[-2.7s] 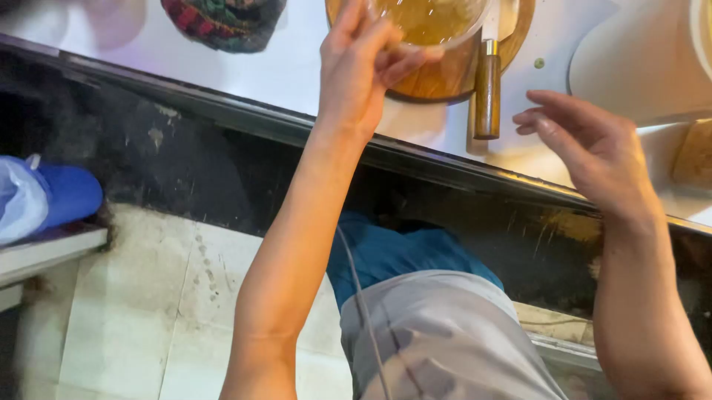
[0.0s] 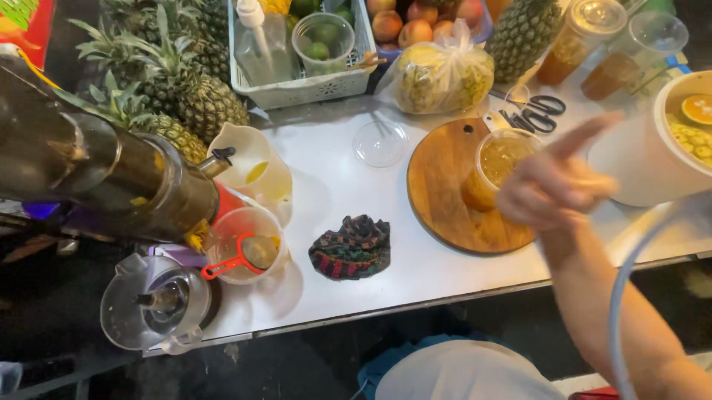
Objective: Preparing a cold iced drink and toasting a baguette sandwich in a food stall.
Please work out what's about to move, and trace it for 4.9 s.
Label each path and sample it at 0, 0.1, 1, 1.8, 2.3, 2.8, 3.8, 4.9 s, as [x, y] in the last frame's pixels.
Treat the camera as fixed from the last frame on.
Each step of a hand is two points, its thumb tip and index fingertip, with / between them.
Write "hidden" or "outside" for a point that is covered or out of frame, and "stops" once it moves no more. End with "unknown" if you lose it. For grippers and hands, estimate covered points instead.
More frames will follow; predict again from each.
clear plastic cup lid: [380, 143] [380, 143] [497, 97] [510, 158] [503, 153] hidden hidden hidden
right hand: [583, 179]/[594, 119] [445, 170]/[436, 147] [494, 111]/[492, 97] [499, 160]/[495, 126] [487, 166]/[484, 134] unknown

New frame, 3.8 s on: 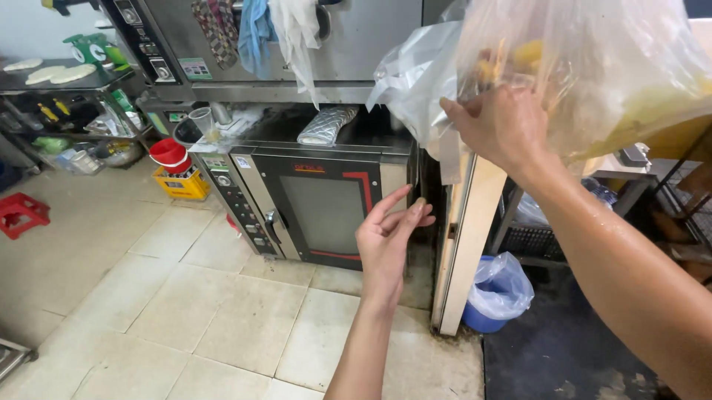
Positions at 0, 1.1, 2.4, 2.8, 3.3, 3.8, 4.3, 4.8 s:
small clear plastic carrier bag: hidden [416, 79] outside outside hidden hidden hidden hidden
left hand: [420, 208]/[408, 186] [402, 70]/[414, 74] [535, 220]/[539, 205] outside unknown
right hand: [451, 112]/[465, 122] [422, 42]/[434, 44] outside outside unknown

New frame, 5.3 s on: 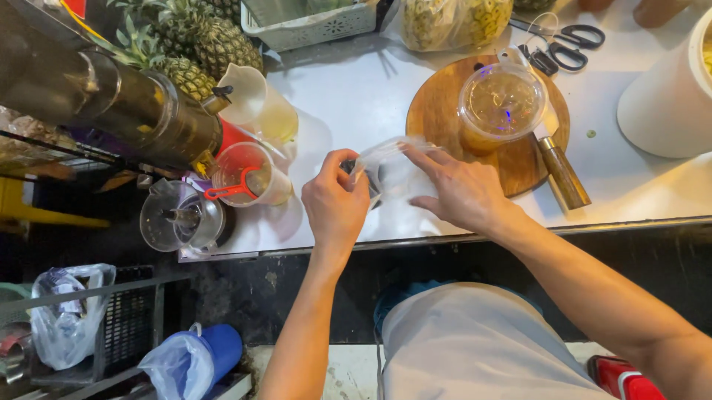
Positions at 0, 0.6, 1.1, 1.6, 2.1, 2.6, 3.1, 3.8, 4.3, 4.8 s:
clear plastic cup of iced drink: [498, 110] [498, 110] [498, 110] [480, 121] [574, 20] [511, 85] [490, 119] [497, 125] stops
clear plastic cup lid: [503, 101] [503, 101] [503, 101] [487, 101] outside [520, 59] [495, 111] [508, 114] stops
small clear plastic carrier bag: [392, 172] [434, 173] [412, 181] [419, 157] [479, 114] [501, 123] [475, 131] [482, 136] [489, 127] [494, 121]
left hand: [359, 177]/[360, 164] [414, 173]/[428, 154] [383, 183]/[384, 176] [374, 143]/[383, 131] [446, 76]/[452, 56] [453, 58]/[478, 68] [457, 108]/[434, 85] [455, 124]/[449, 138] [489, 125]/[457, 98] [486, 131]/[458, 94]
right hand: [421, 202]/[408, 151] [430, 188]/[431, 179] [430, 204]/[427, 180] [481, 162]/[457, 68] [592, 72]/outside [518, 112]/[501, 9] [484, 148]/[501, 62] [537, 133]/[540, 131] [558, 123]/[563, 104] [588, 63]/[575, 72]

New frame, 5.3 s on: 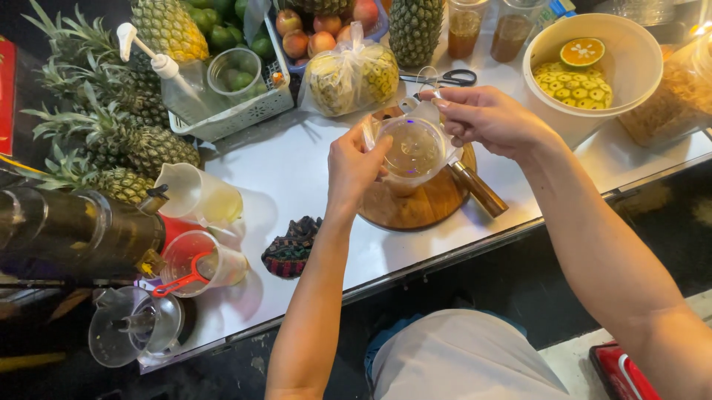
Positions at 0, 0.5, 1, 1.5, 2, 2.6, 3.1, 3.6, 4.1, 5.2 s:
metal cabinet door: hidden hidden hidden [331, 330] [324, 347] outside outside [331, 355] [301, 356] hidden
wrapped black straw: hidden hidden hidden hidden hidden hidden [366, 307] [526, 273] [519, 179] [360, 87]
left hand: [389, 143]/[375, 128] [387, 132]/[374, 129] [358, 197]/[375, 188] [416, 356]/[411, 358] [389, 370]/[364, 359] outside [367, 392]/outside [341, 307]/[350, 300] [415, 199]/[377, 181] [358, 140]/[366, 119]
right hand: [435, 105]/[423, 98] [424, 106]/[420, 109] [466, 272]/[460, 279] [413, 307]/[417, 291] [420, 312]/[418, 295] [339, 278]/[340, 263] [387, 314]/[383, 303] [572, 260]/[560, 248] [570, 154]/[573, 151] [352, 51]/[369, 56]

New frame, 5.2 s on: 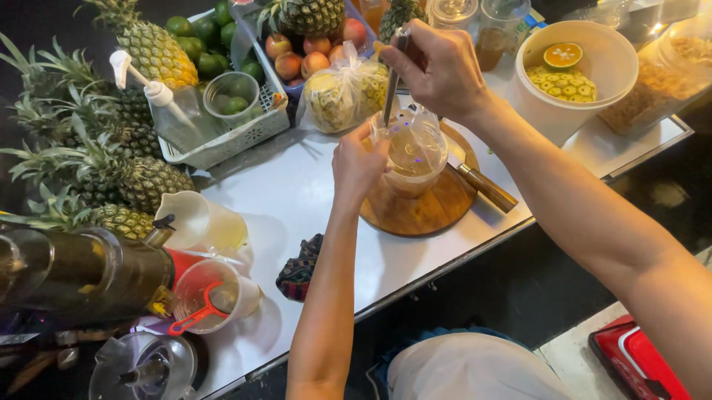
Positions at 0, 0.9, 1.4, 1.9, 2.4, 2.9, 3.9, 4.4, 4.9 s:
clear plastic cup of iced drink: [414, 159] [414, 159] [429, 154] [642, 117] outside outside outside hidden hidden
clear plastic cup lid: [415, 150] [415, 150] [430, 148] [647, 108] outside outside outside hidden hidden
small clear plastic carrier bag: [414, 151] [416, 153] [426, 150] [640, 110] outside outside outside hidden hidden
wrapped black straw: [392, 87] [389, 102] [406, 101] [679, 8] outside outside outside hidden hidden
left hand: [382, 145]/[384, 125] [421, 122]/[400, 129] [426, 121]/[429, 131] [650, 31]/[645, 53] outside outside outside outside outside
right hand: [384, 50]/[400, 54] [390, 104]/[402, 91] [668, 156]/[655, 135] outside outside outside outside outside outside

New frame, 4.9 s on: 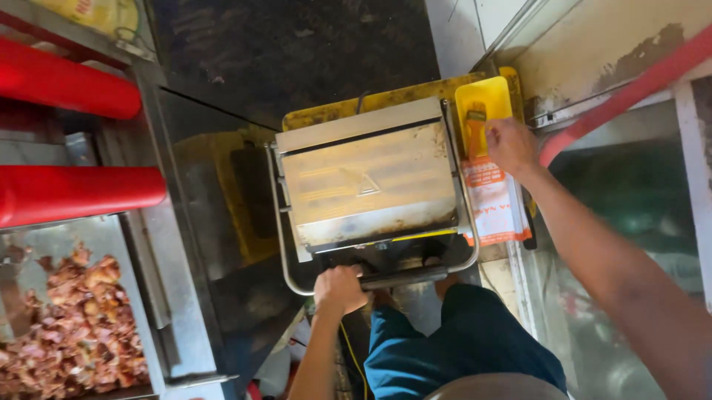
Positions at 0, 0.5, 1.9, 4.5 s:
sandwich press lid with handle: [369, 183] [364, 182] [365, 180] [339, 139]
orange-handled basting brush: [478, 128] [507, 99] [527, 133] [365, 196]
left hand: [367, 294]/[359, 278] [361, 286]/[355, 278] [362, 292]/[350, 279] [251, 177]/[256, 158]
right hand: [485, 131]/[483, 124] [498, 100]/[496, 100] [532, 133]/[529, 136] [365, 206]/[361, 201]

